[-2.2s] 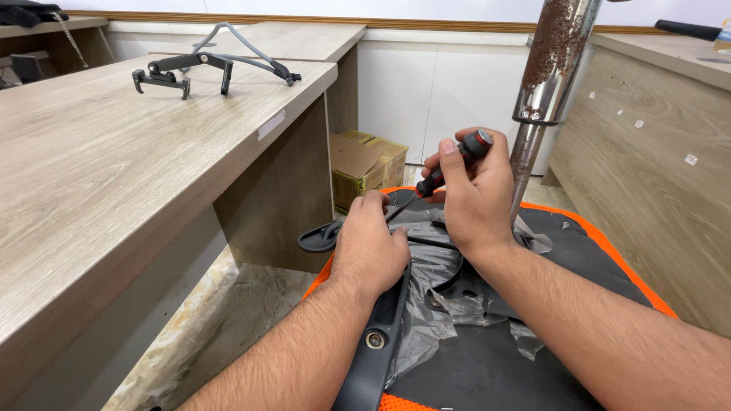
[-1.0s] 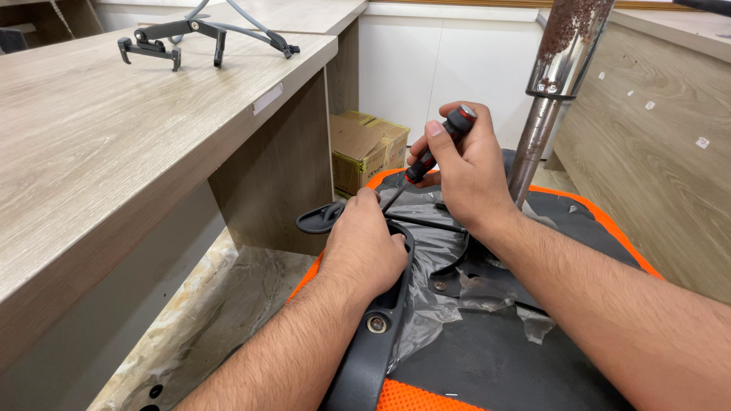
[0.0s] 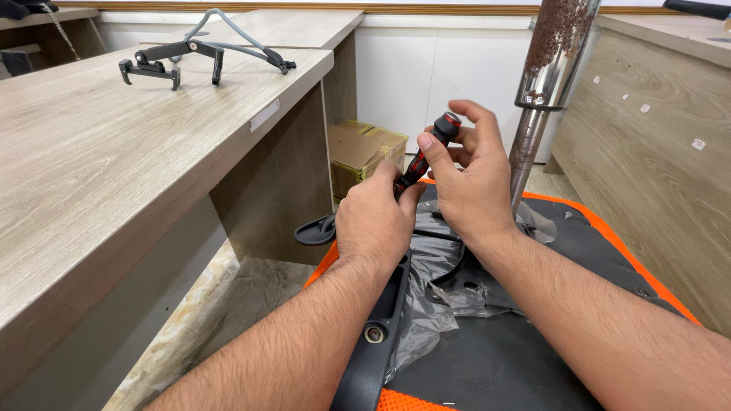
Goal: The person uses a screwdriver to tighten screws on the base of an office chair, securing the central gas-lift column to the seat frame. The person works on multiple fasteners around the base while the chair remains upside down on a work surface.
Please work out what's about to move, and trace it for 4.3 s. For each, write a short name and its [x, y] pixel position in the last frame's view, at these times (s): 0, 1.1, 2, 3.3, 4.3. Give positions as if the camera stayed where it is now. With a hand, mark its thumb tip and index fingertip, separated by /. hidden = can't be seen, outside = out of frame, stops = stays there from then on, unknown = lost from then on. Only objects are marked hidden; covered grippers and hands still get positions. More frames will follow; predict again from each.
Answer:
red and black screwdriver: [420, 163] [429, 154] [423, 154] [438, 153] [452, 157]
left hand: [420, 187]/[399, 188] [423, 182]/[412, 178] [422, 187]/[408, 182] [432, 188]/[416, 176] [440, 192]/[421, 184]
right hand: [426, 142]/[452, 110] [433, 144]/[449, 93] [416, 166]/[425, 144] [430, 160]/[443, 144] [439, 162]/[473, 122]

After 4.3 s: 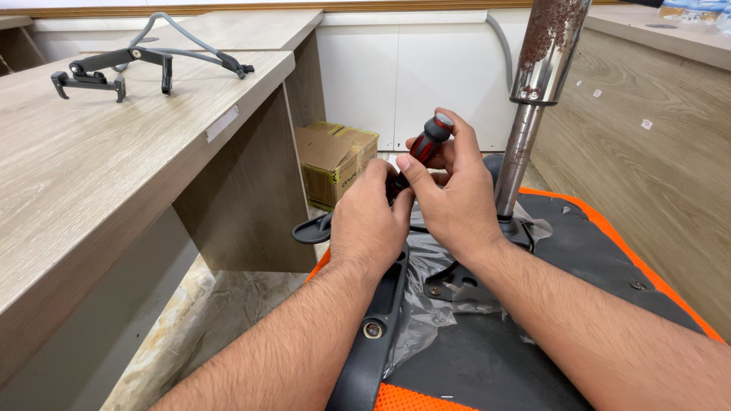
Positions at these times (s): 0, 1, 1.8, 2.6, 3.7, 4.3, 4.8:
red and black screwdriver: [419, 154] [415, 160] [420, 156] [406, 155] [370, 143] [386, 148] [404, 156]
left hand: [410, 190]/[390, 182] [411, 194]/[388, 183] [411, 191]/[391, 181] [404, 184]/[392, 182] [392, 171]/[361, 174] [387, 196]/[369, 185] [394, 206]/[381, 199]
right hand: [406, 160]/[436, 117] [403, 168]/[419, 139] [409, 164]/[426, 137] [414, 165]/[423, 131] [398, 203]/[397, 182] [398, 199]/[401, 173] [400, 189]/[406, 148]

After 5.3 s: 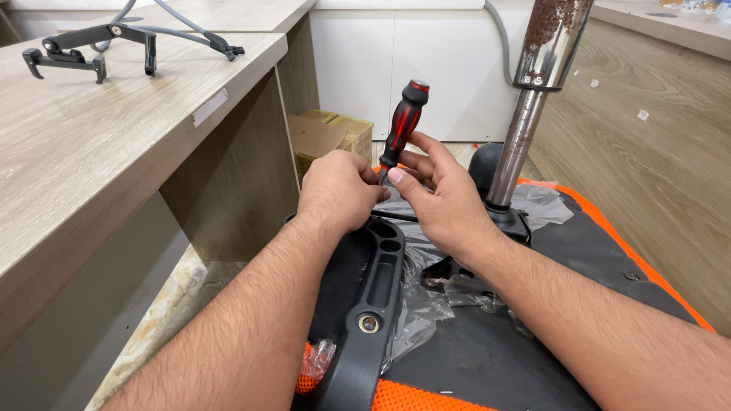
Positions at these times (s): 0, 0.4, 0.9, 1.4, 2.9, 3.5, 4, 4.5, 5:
red and black screwdriver: [399, 137] [408, 142] [412, 142] [416, 151] [449, 157] stops
left hand: [388, 196]/[372, 189] [389, 199]/[379, 190] [392, 198]/[379, 189] [391, 205]/[380, 194] [352, 208]/[356, 207] [359, 216]/[361, 212] [358, 228]/[359, 217] [359, 227]/[359, 214] [357, 222]/[356, 213]
right hand: [395, 175]/[402, 134] [401, 165]/[402, 140] [396, 165]/[392, 150] [393, 171]/[393, 149] [424, 159]/[420, 164] [427, 156]/[425, 164] stops

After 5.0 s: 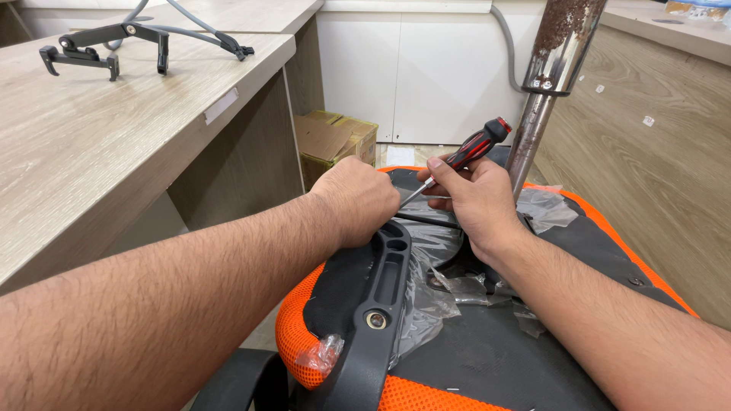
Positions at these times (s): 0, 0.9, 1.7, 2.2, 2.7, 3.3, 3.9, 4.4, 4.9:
red and black screwdriver: [458, 158] [459, 158] [458, 159] [456, 160] [457, 160] [457, 159] [457, 159] [453, 158] [434, 188]
right hand: [435, 160]/[429, 170] [435, 160]/[429, 169] [435, 159]/[429, 169] [435, 160]/[429, 171] [434, 161]/[427, 172] [434, 160]/[428, 172] [441, 150]/[432, 168] [434, 156]/[428, 168] [408, 202]/[405, 190]

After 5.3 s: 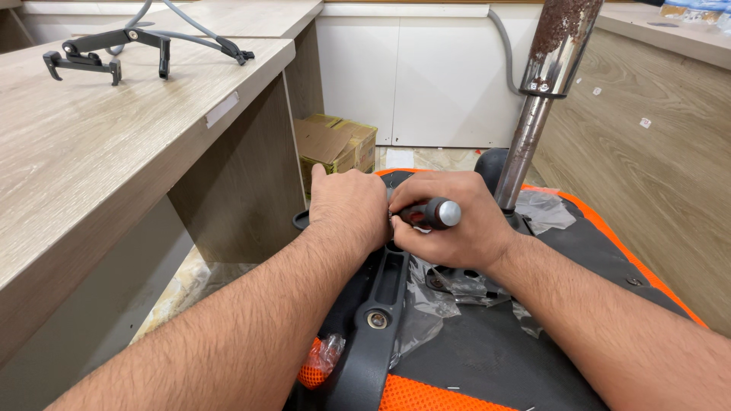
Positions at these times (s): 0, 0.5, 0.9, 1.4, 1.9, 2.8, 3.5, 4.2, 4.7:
red and black screwdriver: [423, 215] [434, 208] [443, 211] [435, 208] [438, 199] [445, 203] [447, 204] [449, 203] [486, 180]
left hand: [389, 225]/[366, 218] [376, 226]/[363, 219] [373, 228]/[363, 219] [375, 227]/[364, 216] [374, 225]/[361, 217] [373, 222]/[366, 217] [368, 217]/[365, 219] [372, 214]/[361, 219] [383, 205]/[370, 199]
right hand: [397, 224]/[399, 211] [408, 217]/[409, 207] [413, 216]/[416, 210] [405, 213]/[403, 208] [407, 205]/[404, 207] [412, 207]/[407, 211] [413, 210]/[410, 213] [415, 207]/[411, 211] [453, 166]/[443, 175]

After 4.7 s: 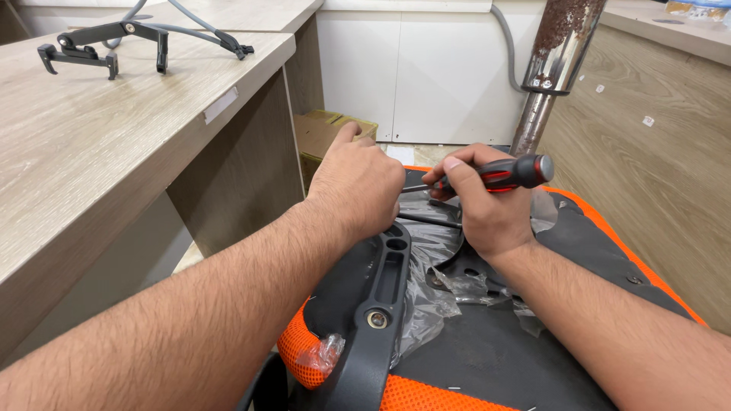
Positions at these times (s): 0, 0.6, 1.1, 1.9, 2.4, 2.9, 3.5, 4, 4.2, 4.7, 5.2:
red and black screwdriver: [485, 177] [491, 164] [478, 171] [497, 173] [506, 167] [537, 160] [532, 165] stops
left hand: [383, 202]/[369, 196] [429, 157]/[420, 165] [438, 163]/[431, 170] [425, 167]/[415, 174] [405, 182]/[399, 184] [355, 141]/[363, 149] [389, 186]/[379, 187] [382, 232]/[366, 219] [384, 235]/[366, 220] [392, 213]/[373, 191] [400, 198]/[390, 196]
right hand: [453, 163]/[442, 172] [455, 142]/[448, 139] [437, 170]/[439, 158] [459, 162]/[453, 152] [476, 141]/[470, 152] [525, 117]/[496, 146] [516, 124]/[490, 154] [513, 128]/[488, 159] stops

